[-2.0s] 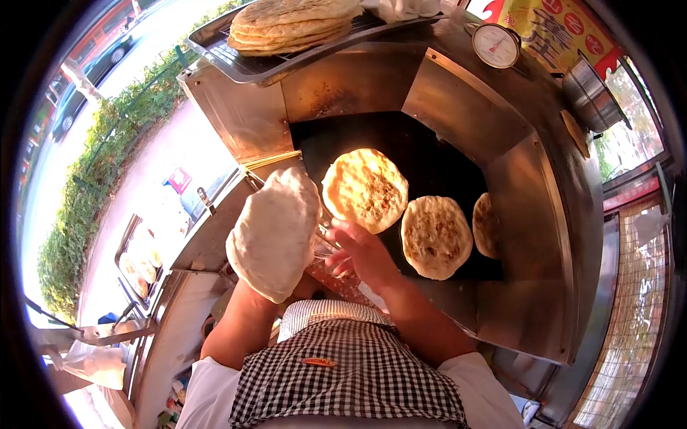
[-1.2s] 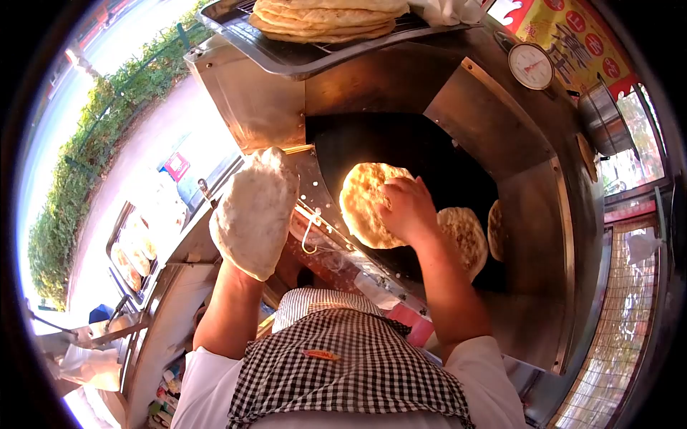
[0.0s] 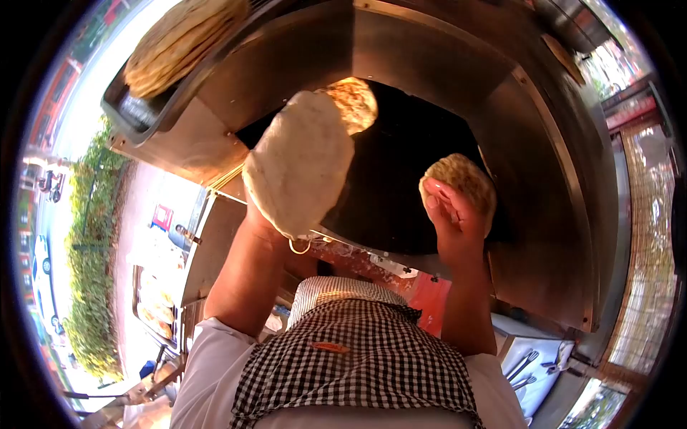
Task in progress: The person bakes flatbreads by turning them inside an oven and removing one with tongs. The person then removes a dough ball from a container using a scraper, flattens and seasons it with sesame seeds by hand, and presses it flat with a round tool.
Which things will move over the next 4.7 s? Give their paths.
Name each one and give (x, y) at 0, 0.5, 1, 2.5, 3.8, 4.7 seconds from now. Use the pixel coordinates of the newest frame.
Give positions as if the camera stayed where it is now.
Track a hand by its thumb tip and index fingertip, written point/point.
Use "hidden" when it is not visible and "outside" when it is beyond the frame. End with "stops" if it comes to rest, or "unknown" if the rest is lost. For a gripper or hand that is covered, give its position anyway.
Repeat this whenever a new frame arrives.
pale oval flatbread: (299, 163) (405, 191) (411, 203) (443, 211) (450, 190) (473, 176)
left hand: (339, 158)/(340, 131) (397, 201)/(407, 175) (392, 201)/(387, 165) (386, 228)/(378, 178) (417, 202)/(422, 161) (440, 195)/(454, 162)
right hand: (430, 197)/(429, 178) (459, 224)/(454, 210) (449, 241)/(445, 226) (416, 238)/(433, 207) (417, 244)/(435, 215) (444, 226)/(458, 205)

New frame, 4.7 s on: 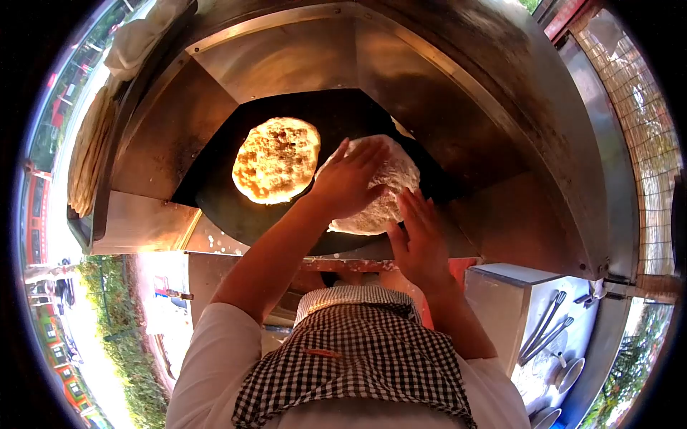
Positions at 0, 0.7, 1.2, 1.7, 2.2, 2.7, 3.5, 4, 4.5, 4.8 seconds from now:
pale oval flatbread: (371, 184) (373, 170) (352, 111) stops
golden sesame flatbread: (276, 160) (276, 160) (276, 160) (276, 160) (276, 160) (276, 160) (276, 160) (276, 160) (276, 160) (277, 126)
left hand: (383, 189)/(385, 149) (347, 209)/(347, 165) (358, 234)/(356, 187) (364, 192)/(355, 149) (372, 188)/(374, 146) (359, 168)/(353, 126) (359, 146)/(359, 118) (372, 176)/(374, 142) (370, 170)/(370, 133) (326, 149)/(323, 119)
right hand: (391, 225)/(401, 196) (380, 217)/(402, 182) (374, 224)/(393, 191) (369, 217)/(387, 185) (369, 206)/(385, 177) (371, 204)/(387, 176) (379, 215)/(389, 188) (373, 217)/(384, 190) stops

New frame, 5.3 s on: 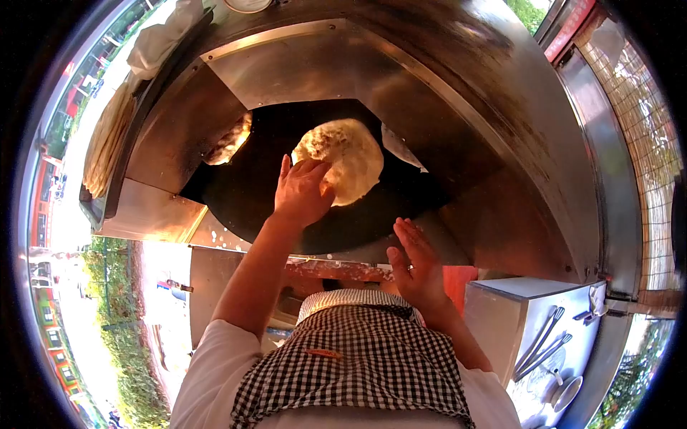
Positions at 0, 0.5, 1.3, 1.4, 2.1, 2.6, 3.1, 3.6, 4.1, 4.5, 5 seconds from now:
golden sesame flatbread: (338, 162) (342, 186) (381, 173) stops
left hand: (330, 188)/(329, 162) (318, 209)/(321, 191) (348, 215)/(347, 191) (346, 215)/(346, 192) (264, 221)/(256, 204) (345, 228)/(350, 212) (389, 226)/(389, 215) (318, 242)/(318, 225) (222, 279)/(212, 266) (213, 284)/(203, 271) (225, 264)/(215, 249)
right hand: (392, 252)/(396, 225) (393, 252)/(398, 227) (384, 257)/(390, 231) (385, 259)/(391, 233) (370, 259)/(373, 232) (375, 267)/(374, 248) (400, 275)/(399, 261) (394, 283)/(392, 269) (321, 308)/(322, 289) (316, 320)/(318, 302) (359, 313)/(362, 300)

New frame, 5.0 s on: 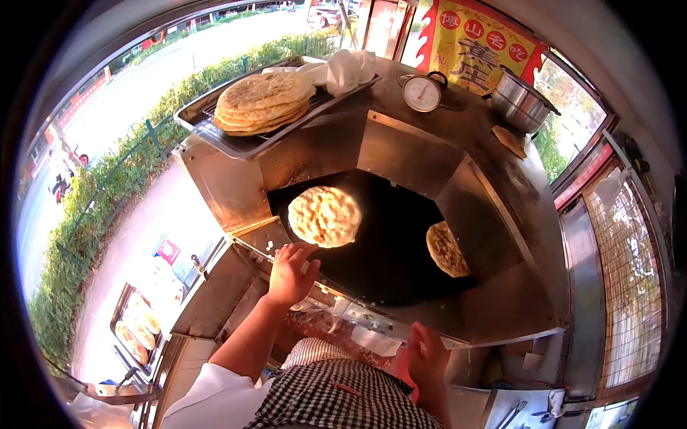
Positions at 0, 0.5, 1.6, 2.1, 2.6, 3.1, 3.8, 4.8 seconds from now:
round lightly blistered flatbread: (324, 217) (324, 217) (324, 217) (324, 217) (343, 241) (393, 258) (416, 265) (443, 263)
left hand: (316, 263)/(314, 247) (337, 264)/(335, 248) (340, 281)/(336, 264) (346, 273)/(341, 254) (363, 241)/(350, 219) (410, 280)/(420, 267) (414, 285)/(426, 263) (377, 285)/(380, 269)
right hand: (411, 336)/(416, 327) (430, 336)/(433, 328) (431, 342)/(433, 333) (442, 347)/(443, 338) (432, 347)/(434, 336) (424, 350)/(427, 340) (427, 346)/(430, 339) (436, 349)/(438, 341)

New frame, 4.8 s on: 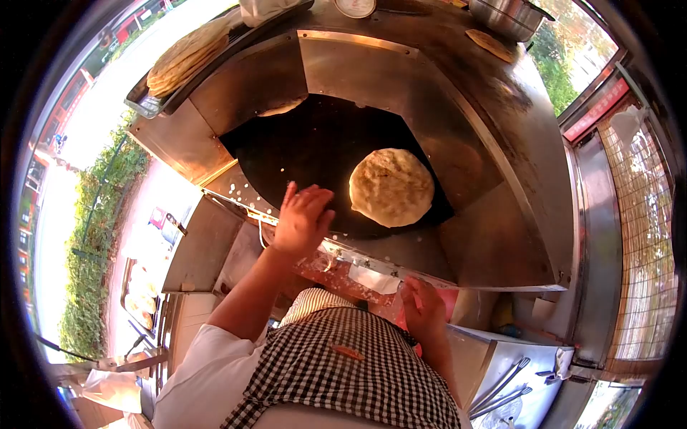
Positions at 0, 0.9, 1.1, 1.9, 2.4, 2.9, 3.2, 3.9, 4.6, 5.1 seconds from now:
left hand: (328, 214)/(328, 195) (294, 218)/(291, 199) (296, 219)/(295, 199) (244, 230)/(240, 210) (273, 257)/(268, 236) (327, 291)/(325, 268) (331, 301)/(329, 278) (301, 279)/(300, 255) (370, 345)/(387, 336) (400, 419)/(417, 414)
right hand: (404, 291)/(409, 280) (412, 307)/(417, 293) (408, 308)/(413, 295) (346, 310)/(352, 298) (388, 328)/(394, 317) (424, 347)/(427, 340) (426, 350)/(429, 342) (395, 352)/(403, 337) (394, 420)/(401, 414) outside

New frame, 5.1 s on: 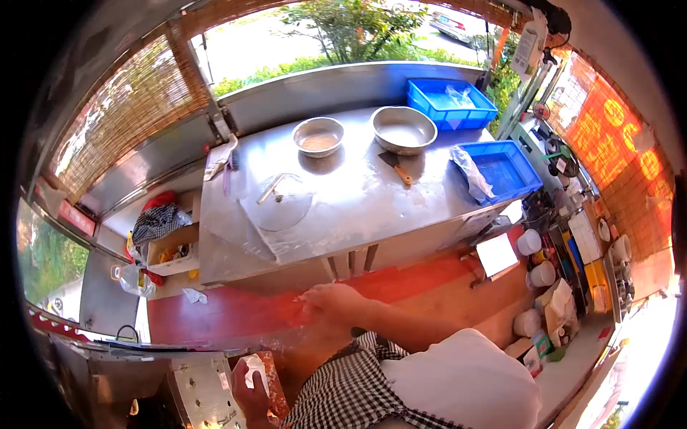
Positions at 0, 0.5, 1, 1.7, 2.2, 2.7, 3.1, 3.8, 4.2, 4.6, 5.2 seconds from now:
left hand: (255, 375)/(241, 362) (277, 335)/(265, 322) (289, 396)/(275, 389) outside/(297, 428) outside outside outside outside outside outside outside
right hand: (309, 314)/(305, 305) (358, 287)/(352, 279) (312, 326)/(310, 319) (278, 392)/(276, 389) (263, 400)/(260, 394) (246, 383)/(242, 376) (222, 402)/(220, 396) (217, 400)/(214, 393) (211, 402)/(211, 394) (215, 405)/(215, 398) (217, 405)/(215, 398)

